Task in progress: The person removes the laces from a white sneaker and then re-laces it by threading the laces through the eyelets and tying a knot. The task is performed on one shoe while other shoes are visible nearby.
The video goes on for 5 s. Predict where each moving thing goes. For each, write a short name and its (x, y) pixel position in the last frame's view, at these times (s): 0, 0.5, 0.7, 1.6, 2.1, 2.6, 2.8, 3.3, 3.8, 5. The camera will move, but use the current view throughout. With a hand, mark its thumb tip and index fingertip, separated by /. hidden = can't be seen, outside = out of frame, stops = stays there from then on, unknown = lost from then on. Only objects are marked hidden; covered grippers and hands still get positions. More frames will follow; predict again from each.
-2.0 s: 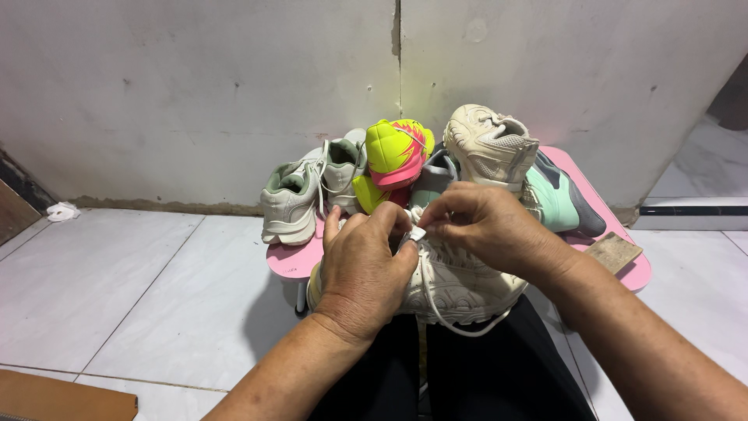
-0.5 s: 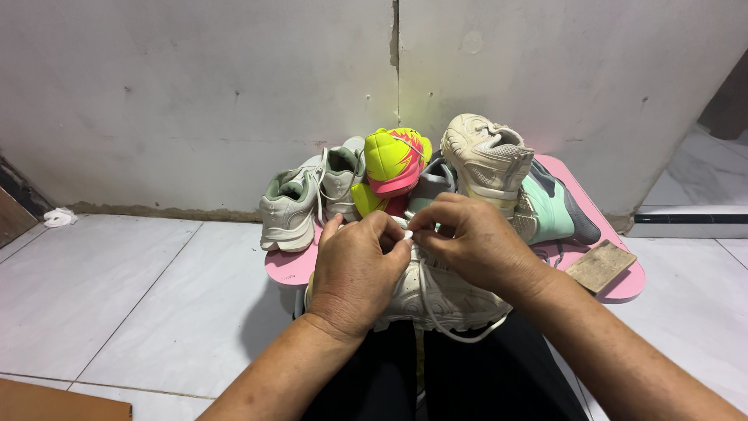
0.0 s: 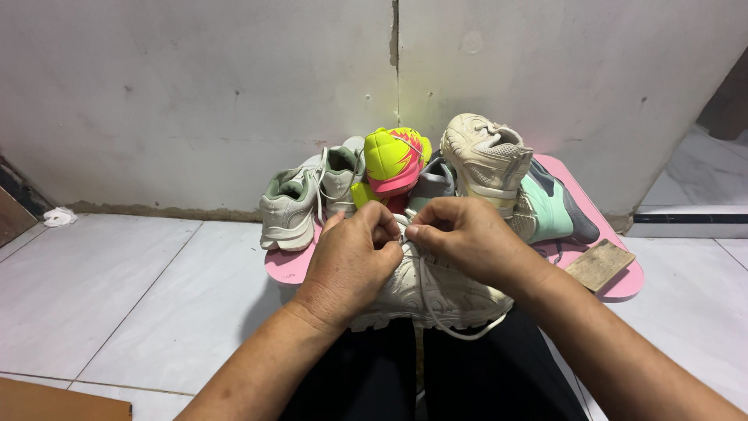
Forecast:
white shoelace: (415, 251) (408, 233) (411, 226) (419, 273) (449, 270) (503, 192) (449, 221) (432, 229) (422, 245) (412, 244)
left hand: (397, 244)/(391, 234) (385, 198)/(377, 208) (388, 174)/(388, 190) (404, 218)/(381, 246) (403, 241)/(389, 249) (412, 227)/(385, 233) (419, 195)/(411, 196) (429, 210)/(422, 229) (402, 233)/(400, 215) (401, 238)/(397, 228)
right hand: (413, 233)/(415, 240) (413, 225)/(402, 212) (428, 184)/(416, 182) (420, 299)/(438, 289) (507, 275)/(482, 260) (656, 114)/(626, 113) (523, 184)/(507, 188) (439, 196)/(433, 191) (434, 240)/(440, 258) (417, 242)/(418, 257)

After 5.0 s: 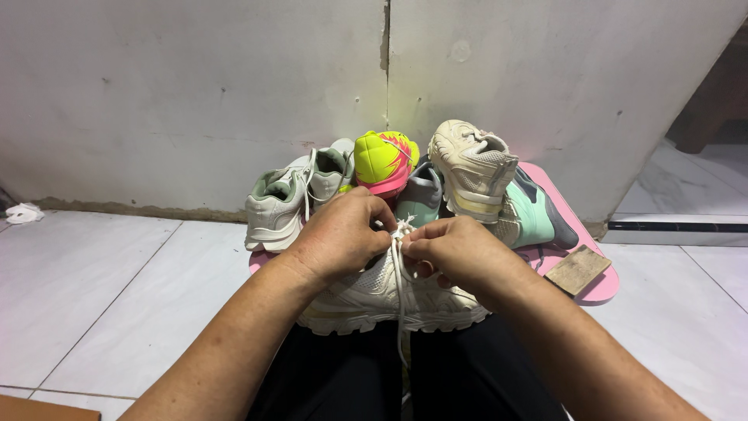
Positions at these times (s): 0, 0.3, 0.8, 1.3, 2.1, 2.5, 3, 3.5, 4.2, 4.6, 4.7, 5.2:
off-white chunky sneaker: (400, 287) (398, 287) (396, 289) (395, 288) (400, 281) (398, 281) (397, 281) (406, 283) (407, 285) (398, 304) (400, 303) (393, 311)
white shoelace: (401, 248) (400, 248) (393, 251) (391, 248) (396, 242) (399, 240) (395, 244) (411, 243) (446, 196) (470, 221) (464, 240) (422, 266)
left hand: (390, 241)/(387, 231) (388, 242)/(388, 232) (385, 239)/(385, 219) (389, 250)/(389, 193) (379, 236)/(377, 230) (392, 231)/(386, 227) (391, 236)/(387, 231) (392, 241)/(392, 225) (380, 235)/(379, 211) (378, 250)/(372, 243) (376, 248)/(378, 242) (377, 239)/(374, 250)
right hand: (406, 246)/(406, 261) (405, 249)/(411, 264) (395, 244)/(404, 240) (392, 242)/(396, 233) (395, 235)/(396, 238) (397, 230)/(402, 223) (393, 237)/(401, 229) (412, 225)/(414, 231) (572, 101)/(553, 114) (592, 83)/(587, 82) (503, 147)/(495, 143) (410, 236)/(405, 238)

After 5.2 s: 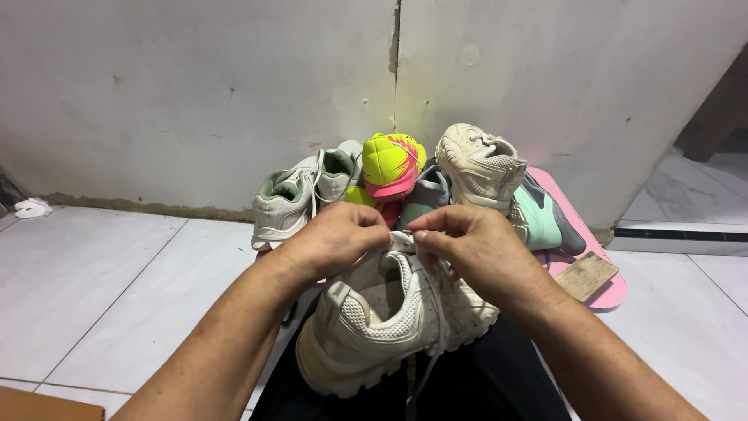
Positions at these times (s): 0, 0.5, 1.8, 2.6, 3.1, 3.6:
off-white chunky sneaker: (400, 310) (398, 320) (396, 319) (391, 319) stops
white shoelace: (430, 267) (426, 266) (406, 248) (406, 245) (401, 243) (394, 244)
right hand: (420, 236)/(414, 238) (419, 251)/(407, 205) (411, 258)/(409, 189) (417, 250)/(416, 247) (412, 246)/(421, 249) (402, 250)/(406, 258)

